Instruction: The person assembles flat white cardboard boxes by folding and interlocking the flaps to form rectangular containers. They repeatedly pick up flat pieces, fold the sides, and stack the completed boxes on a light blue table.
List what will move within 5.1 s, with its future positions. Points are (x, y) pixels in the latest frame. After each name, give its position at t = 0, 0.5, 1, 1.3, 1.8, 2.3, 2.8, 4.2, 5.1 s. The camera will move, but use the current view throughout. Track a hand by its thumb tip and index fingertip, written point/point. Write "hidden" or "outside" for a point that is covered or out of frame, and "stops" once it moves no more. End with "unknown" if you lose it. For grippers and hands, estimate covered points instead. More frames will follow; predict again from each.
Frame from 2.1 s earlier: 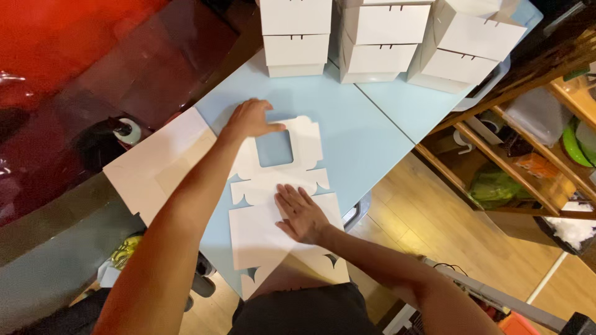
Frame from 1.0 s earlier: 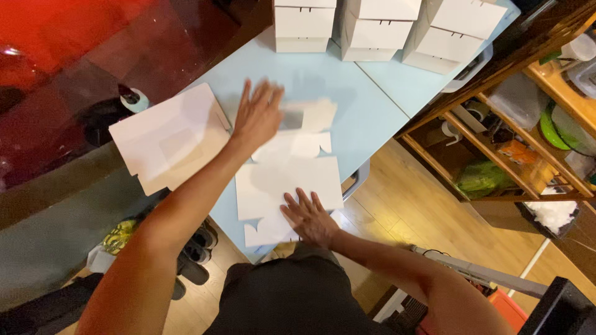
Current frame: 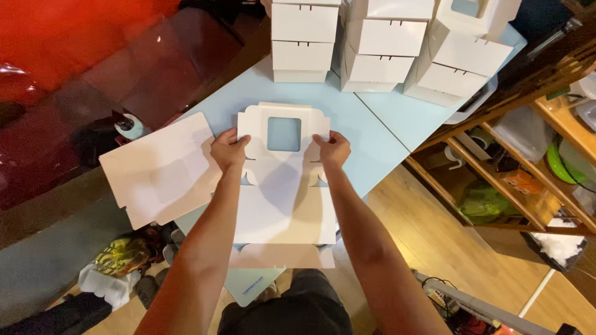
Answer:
white cardboard box with window lid: (284, 181) (289, 186) (285, 192) (285, 193) (286, 197) (280, 184) (282, 180) (272, 166) (272, 165)
left hand: (249, 134)/(238, 125) (283, 149)/(273, 123) (257, 177)/(248, 167) (280, 198)/(272, 171) (253, 231)/(234, 220) (281, 237)/(268, 204) (246, 256)/(229, 257) (308, 193)/(305, 192) (267, 220)/(263, 213)
right hand: (314, 135)/(325, 133) (289, 152)/(306, 127) (315, 180)/(325, 173) (287, 194)/(302, 171) (320, 235)/(335, 234) (294, 228)/(302, 205) (326, 246)/(341, 253) (311, 233)/(306, 230) (292, 194)/(308, 183)

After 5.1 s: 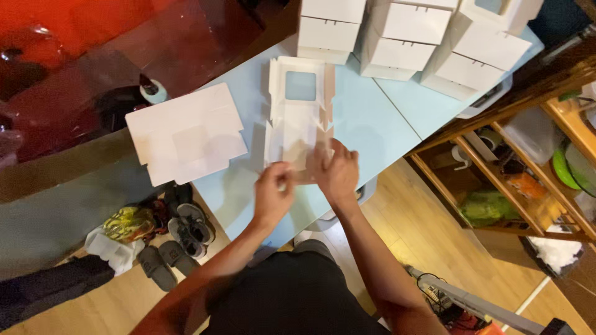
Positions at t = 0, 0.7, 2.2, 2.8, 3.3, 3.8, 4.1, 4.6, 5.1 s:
white cardboard box with window lid: (300, 123) (293, 126) (292, 119) (303, 145) (296, 141) (296, 134) (298, 145) (301, 147) (305, 172)
left hand: (291, 174)/(287, 168) (262, 187)/(265, 173) (319, 136)/(315, 141) (322, 131)/(318, 144) (264, 137)/(264, 144) (265, 133)/(264, 140) (272, 146)/(267, 154) (277, 123)/(276, 123) (280, 158)/(275, 171)
right hand: (316, 154)/(331, 146) (274, 164)/(273, 166) (323, 110)/(325, 114) (325, 133)/(329, 140) (265, 154)/(271, 139) (268, 155)/(266, 150) (268, 154)/(263, 150) (333, 134)/(336, 124) (328, 159)/(333, 176)

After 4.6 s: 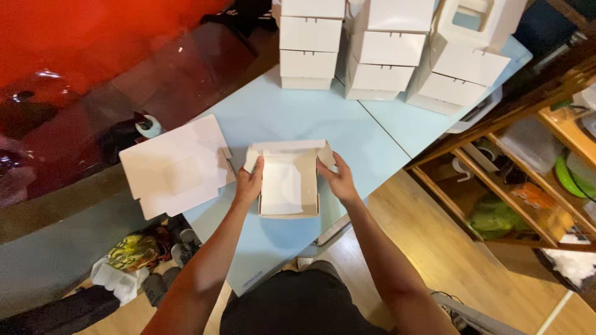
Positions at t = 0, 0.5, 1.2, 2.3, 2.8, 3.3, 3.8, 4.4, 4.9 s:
white cardboard box with window lid: (289, 179) (297, 201) (365, 176) (478, 13) (474, 20) (474, 20) (471, 19) (467, 5) (458, 16)
stack of white cardboard boxes: (456, 69) (456, 69) (456, 69) (456, 69) (456, 69) (456, 69) (456, 69) (442, 61) (444, 75)
left hand: (262, 156)/(263, 155) (270, 190)/(266, 202) (338, 154)/(335, 164) outside/(447, 18) (453, 16)/(447, 30) (504, 17)/(496, 14) (360, 141)/(359, 143) (230, 180)/(231, 178) (193, 197)/(190, 193)
right hand: (320, 164)/(323, 153) (318, 188)/(325, 204) (386, 219)/(404, 201) (516, 25)/(512, 35) (500, 31)/(506, 37) (495, 36)/(500, 33) (489, 41)/(517, 21) (443, 65)/(494, 10) (438, 90)/(494, 64)

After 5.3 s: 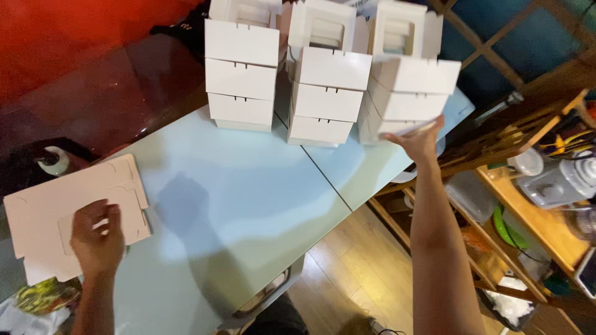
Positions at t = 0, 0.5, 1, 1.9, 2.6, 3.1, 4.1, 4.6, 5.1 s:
white cardboard box with window lid: (74, 216) (74, 216) (119, 197) (120, 195) (186, 224) (224, 253) (222, 256) (227, 253) (232, 251)
stack of white cardboard boxes: (402, 114) (374, 123) stops
left hand: (114, 209)/(107, 206) (36, 267)/(17, 274) (61, 261)/(33, 246) (67, 265)/(46, 269) (74, 196)/(81, 188) (219, 181)/(221, 175) (188, 201)/(162, 187) (214, 215)/(202, 187) (175, 251)/(163, 247)
right hand: (386, 132)/(434, 111) (379, 140)/(411, 134) (175, 242)/(186, 219) (147, 232)/(155, 222) (222, 235)/(255, 213) (244, 191)/(252, 174) (249, 216)/(274, 206) (219, 219)/(233, 196) (248, 256)/(271, 248)

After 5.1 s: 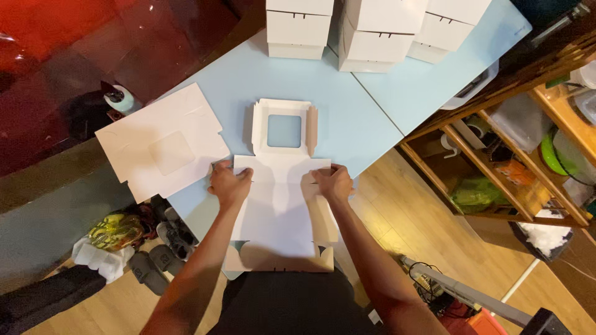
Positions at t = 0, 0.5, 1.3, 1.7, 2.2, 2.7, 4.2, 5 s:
white cardboard box with window lid: (283, 186) (280, 173) (288, 160) (290, 151) (290, 150) (281, 139) (279, 135) (286, 130)
left hand: (248, 171)/(236, 168) (278, 172)/(268, 148) (255, 197)/(251, 182) (287, 200)/(275, 168) (248, 230)/(229, 221) (247, 206)/(241, 196) (323, 162)/(310, 165) (310, 160)/(309, 162)
right hand: (313, 175)/(332, 170) (284, 173)/(290, 153) (324, 194)/(329, 189) (294, 199)/(302, 177) (323, 221)/(327, 223) (311, 211)/(313, 202) (311, 205)/(307, 199) (320, 183)/(319, 179)

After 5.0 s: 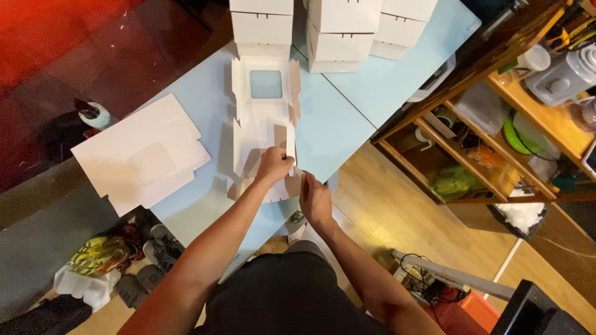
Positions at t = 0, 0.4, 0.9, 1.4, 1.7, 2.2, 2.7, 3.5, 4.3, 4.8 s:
white cardboard box with window lid: (265, 130) (268, 127) (268, 123) (267, 121) (263, 120) (258, 122) (253, 124) (253, 147) (266, 160) (261, 158)
left hand: (292, 158)/(291, 161) (298, 159)/(298, 166) (264, 183)/(258, 174) (242, 188)/(243, 172) (246, 183)/(244, 170) (239, 161)/(227, 155) (284, 135)/(283, 139) (279, 161)/(280, 164) (285, 145)/(286, 155) (227, 159)/(225, 171)
right hand: (303, 178)/(302, 174) (302, 171)/(301, 173) (280, 143)/(293, 131) (252, 162)/(251, 162) (249, 168)/(248, 168) (258, 148)/(256, 138) (284, 100)/(285, 103) (287, 141)/(286, 141) (289, 154)/(288, 150) (235, 181)/(235, 169)

